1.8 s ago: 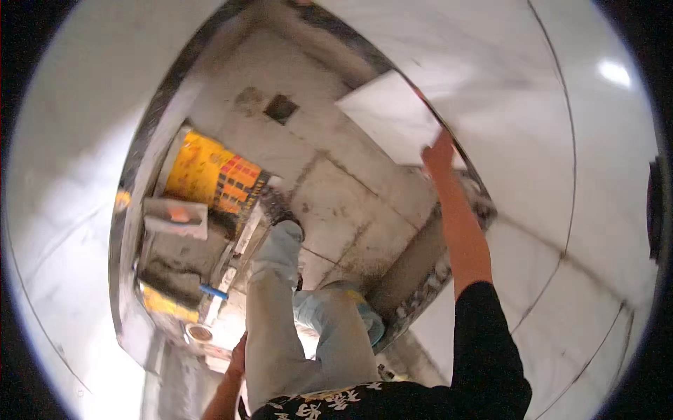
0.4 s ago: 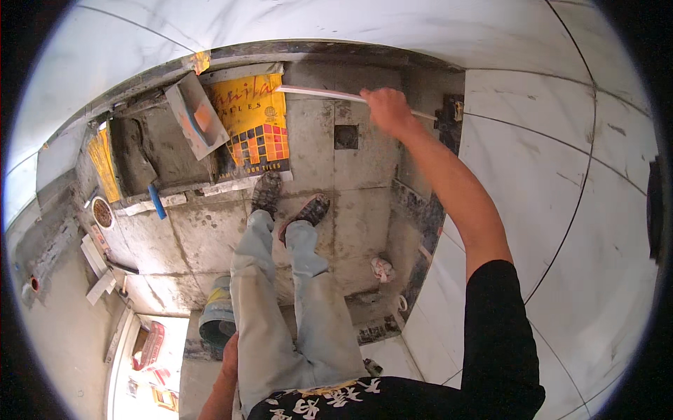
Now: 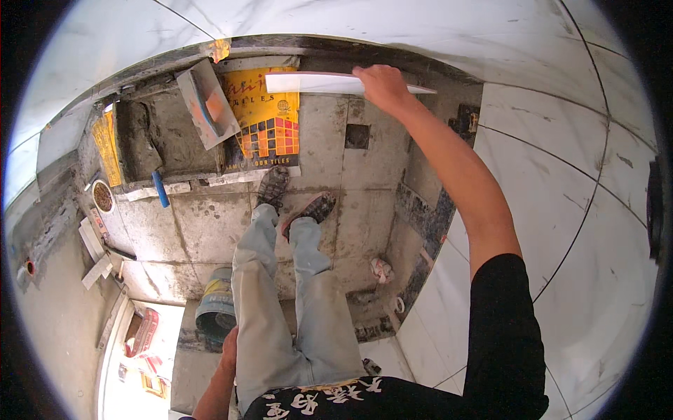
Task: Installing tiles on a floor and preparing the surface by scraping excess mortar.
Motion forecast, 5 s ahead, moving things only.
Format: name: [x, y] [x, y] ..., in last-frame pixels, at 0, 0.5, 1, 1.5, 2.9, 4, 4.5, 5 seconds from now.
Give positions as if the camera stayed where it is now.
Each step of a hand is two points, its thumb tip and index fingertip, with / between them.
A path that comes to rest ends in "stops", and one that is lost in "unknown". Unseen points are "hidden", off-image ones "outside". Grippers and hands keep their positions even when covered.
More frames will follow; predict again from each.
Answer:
white marble-pattern tile: [345, 84] [318, 72] stops
black-handled claw hammer: [119, 253] [119, 253] [119, 253] [119, 253] [119, 253] [119, 249] [101, 251] [126, 284]
left hand: [238, 329]/[247, 327] [237, 330]/[244, 327] [216, 284]/[217, 280] [376, 70]/[385, 71] [197, 242]/[218, 240] [160, 253]/[167, 246] [156, 259]/[157, 251] [141, 309]/[144, 296]
right hand: [365, 82]/[357, 76] [334, 59]/[332, 58] [320, 85]/[317, 72] [240, 297]/[243, 295] [179, 274]/[186, 269] [133, 247]/[132, 239] [101, 248]/[97, 245] [94, 306]/[94, 299]

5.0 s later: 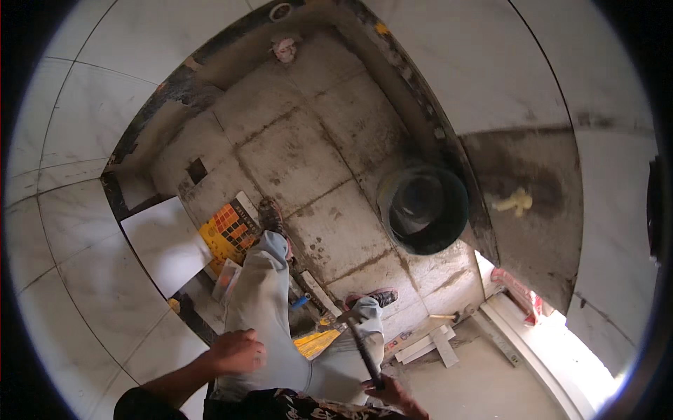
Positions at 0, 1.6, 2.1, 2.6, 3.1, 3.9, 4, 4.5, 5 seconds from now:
black-handled claw hammer: [362, 346] [274, 132] [280, 107] [287, 102] [284, 107] [280, 117] [276, 121] [270, 116] [272, 87]
thin white tape roll: [280, 12] [307, 26] [430, 63] [281, 79] [270, 82] hidden hidden hidden hidden
left hand: [261, 362]/[257, 355] [289, 16]/[288, 14] [430, 43]/[437, 34] [263, 82]/[271, 87] [283, 91]/[293, 93] [297, 108]/[295, 105] [297, 109]/[295, 106] [276, 126]/[280, 122] [197, 88]/[199, 79]
right hand: [364, 391]/[367, 387] [282, 134]/[283, 131] [283, 105]/[286, 102] [289, 113]/[294, 107] [271, 98]/[275, 88] unknown

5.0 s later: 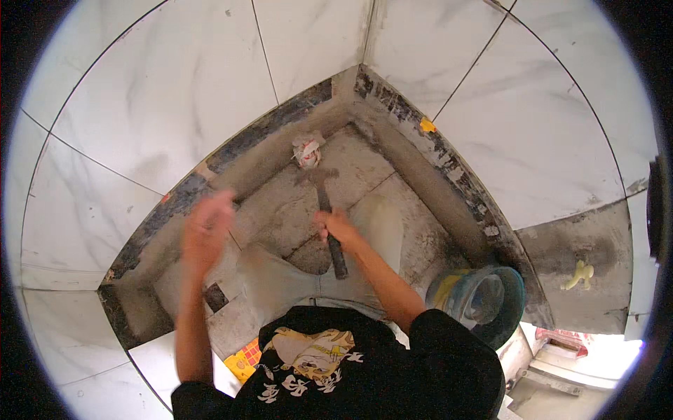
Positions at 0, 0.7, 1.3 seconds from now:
black-handled claw hammer: [325, 208] [351, 132] [352, 137]
left hand: [233, 212]/[234, 197] [130, 103]/[129, 81] [101, 48]/[95, 17]
right hand: [316, 212]/[318, 216] [343, 112]/[343, 122] [345, 116]/[344, 127]

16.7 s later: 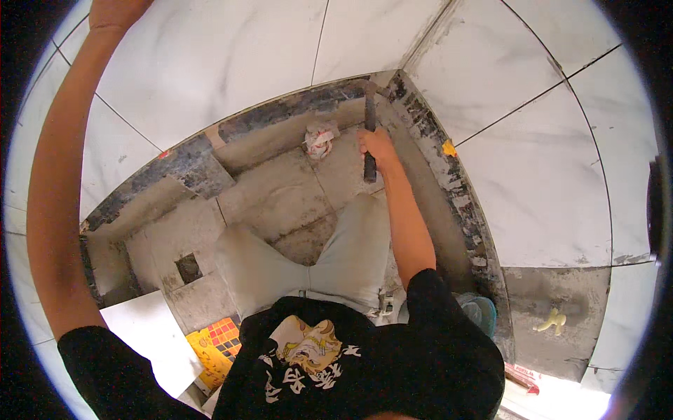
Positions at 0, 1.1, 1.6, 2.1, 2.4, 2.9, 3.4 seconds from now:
black-handled claw hammer: [370, 126] [368, 141] [372, 131] [384, 179] [361, 164] [339, 194] [178, 278]
long dark mortar-stained strip: [200, 145] [200, 145] [200, 145] [199, 160] [181, 165] stops
right hand: [357, 135]/[361, 138] [358, 148]/[365, 154] [365, 148]/[369, 152] [370, 186]/[374, 189] [350, 174]/[356, 176] [330, 200]/[333, 191] [216, 216]/[203, 199]

